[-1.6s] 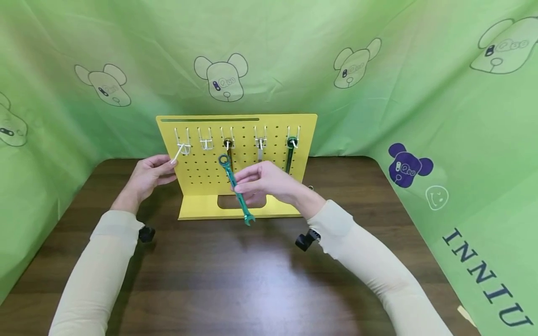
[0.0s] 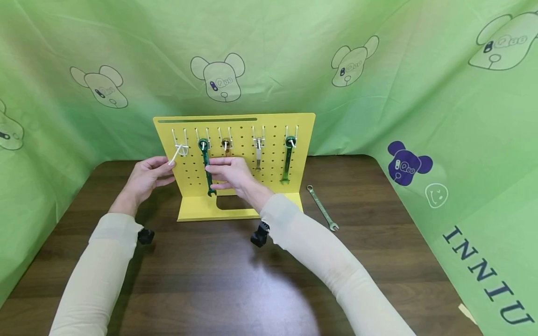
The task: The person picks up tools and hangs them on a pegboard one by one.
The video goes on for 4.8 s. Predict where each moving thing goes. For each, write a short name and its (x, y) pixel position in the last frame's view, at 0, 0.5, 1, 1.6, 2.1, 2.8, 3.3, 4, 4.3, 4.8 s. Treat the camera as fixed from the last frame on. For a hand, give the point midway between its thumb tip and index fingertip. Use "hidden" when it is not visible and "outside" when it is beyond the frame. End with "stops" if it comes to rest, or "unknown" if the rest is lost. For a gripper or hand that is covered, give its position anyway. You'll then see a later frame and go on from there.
silver combination wrench: (323, 208) (323, 208) (323, 208) (323, 208) (323, 208) (323, 206) (329, 205) (332, 203) (323, 194) (295, 191)
right hand: (220, 165) (224, 167) (234, 172) (318, 180) (338, 200) (337, 202) (340, 203) (342, 203) (335, 194) (307, 192)

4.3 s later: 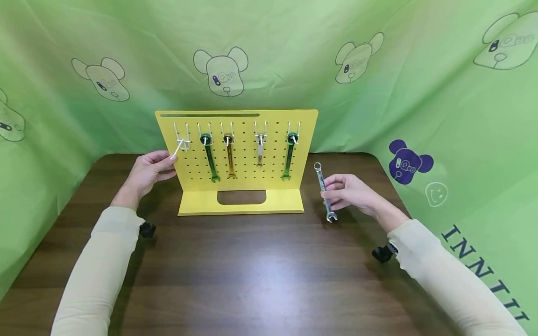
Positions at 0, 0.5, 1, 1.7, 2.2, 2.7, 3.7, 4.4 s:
silver combination wrench: (324, 192) (297, 189) (259, 188) (218, 186) (197, 184) (196, 182) (193, 171) (190, 165)
right hand: (336, 192) (308, 189) (270, 187) (229, 186) (208, 184) (206, 182) (206, 172) (207, 174)

